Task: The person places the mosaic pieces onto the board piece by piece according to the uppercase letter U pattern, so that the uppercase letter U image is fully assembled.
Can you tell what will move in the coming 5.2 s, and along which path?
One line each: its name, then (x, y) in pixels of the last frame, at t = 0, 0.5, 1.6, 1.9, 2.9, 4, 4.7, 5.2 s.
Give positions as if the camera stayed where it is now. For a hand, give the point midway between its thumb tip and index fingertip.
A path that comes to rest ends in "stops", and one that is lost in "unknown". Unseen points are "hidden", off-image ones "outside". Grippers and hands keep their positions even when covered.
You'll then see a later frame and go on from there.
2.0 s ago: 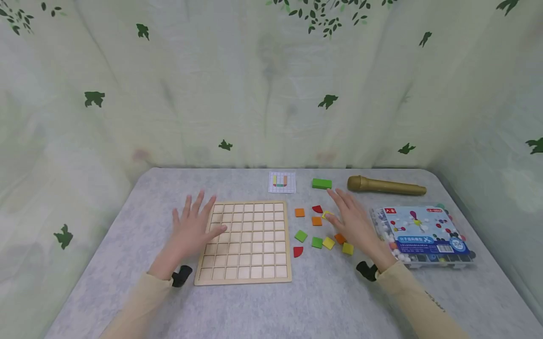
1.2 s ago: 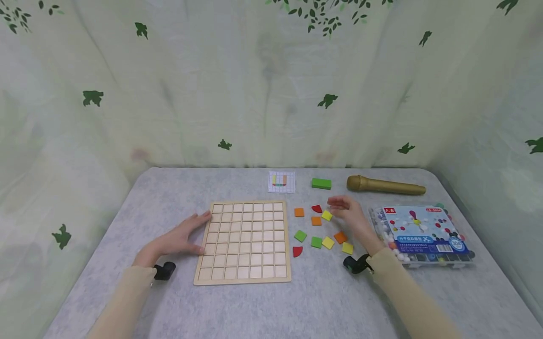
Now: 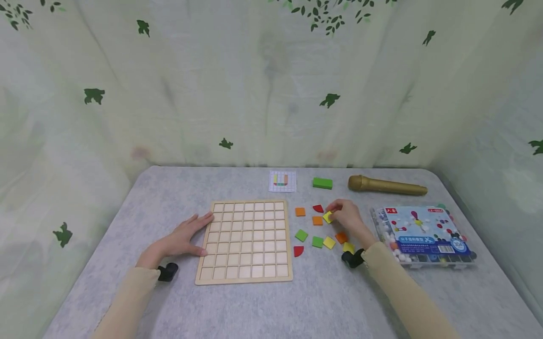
yellow square tile: (328, 217) (309, 211) (230, 213) (228, 215) stops
right hand: (321, 213) (302, 206) (225, 210) (224, 211) (230, 208) (308, 210) (320, 238) (320, 241)

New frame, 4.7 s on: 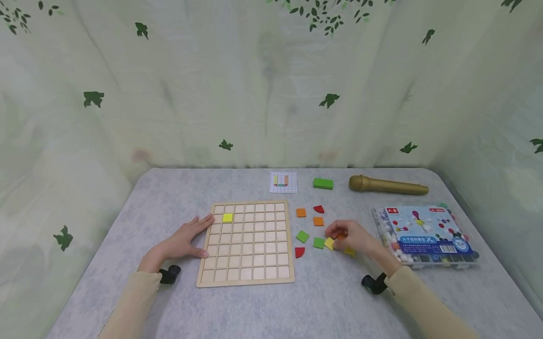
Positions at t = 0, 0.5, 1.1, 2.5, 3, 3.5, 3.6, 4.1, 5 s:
yellow square tile: (329, 243) (331, 242) (323, 243) (240, 227) (227, 225) stops
right hand: (321, 239) (321, 242) (315, 240) (235, 223) (220, 222) (221, 224) (221, 223) (241, 216) (311, 223)

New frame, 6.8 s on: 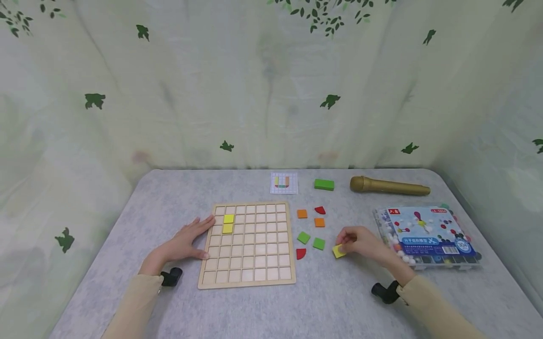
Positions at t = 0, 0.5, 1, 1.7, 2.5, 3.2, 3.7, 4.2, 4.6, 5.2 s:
yellow square tile: (339, 251) (300, 242) (265, 241) (228, 239) stops
right hand: (329, 246) (293, 237) (259, 237) (224, 234) (223, 234) (262, 215) (303, 201) (312, 206) (313, 210) (302, 208)

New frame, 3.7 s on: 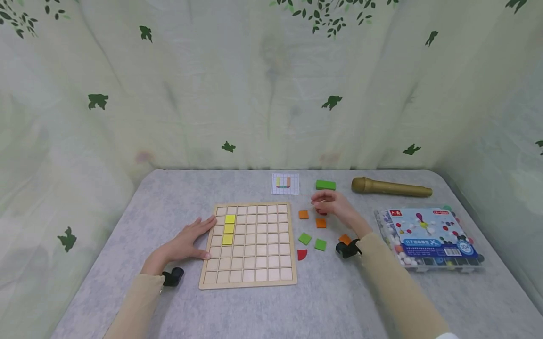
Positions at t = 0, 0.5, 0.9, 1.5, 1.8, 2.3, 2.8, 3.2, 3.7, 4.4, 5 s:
red quarter-circle tile: (322, 212) (321, 211) (322, 210) (313, 209) (296, 217) (266, 230) (229, 246) (226, 249) stops
right hand: (305, 202) (313, 206) (315, 211) (304, 208) (288, 215) (258, 228) (224, 243) (221, 245) (221, 247) (251, 230) (295, 220)

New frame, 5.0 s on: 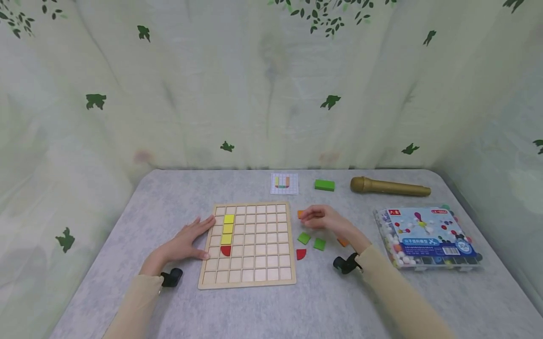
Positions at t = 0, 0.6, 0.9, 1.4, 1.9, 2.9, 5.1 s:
green square tile: (304, 238) (304, 238) (303, 239) (304, 239) (292, 236) (237, 249) (237, 250)
right hand: (294, 220) (297, 234) (295, 237) (295, 236) (284, 232) (231, 243) (310, 241)

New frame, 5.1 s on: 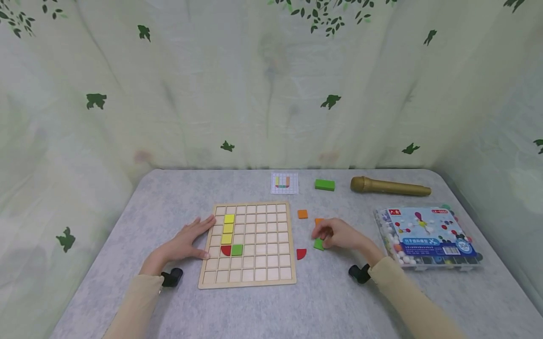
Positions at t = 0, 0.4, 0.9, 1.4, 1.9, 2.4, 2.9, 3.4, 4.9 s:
green square tile: (319, 244) (320, 245) (300, 242) (265, 246) (249, 248) stops
right hand: (310, 241) (311, 243) (290, 238) (257, 241) (242, 243) (242, 243) (271, 232) (291, 241) (288, 246)

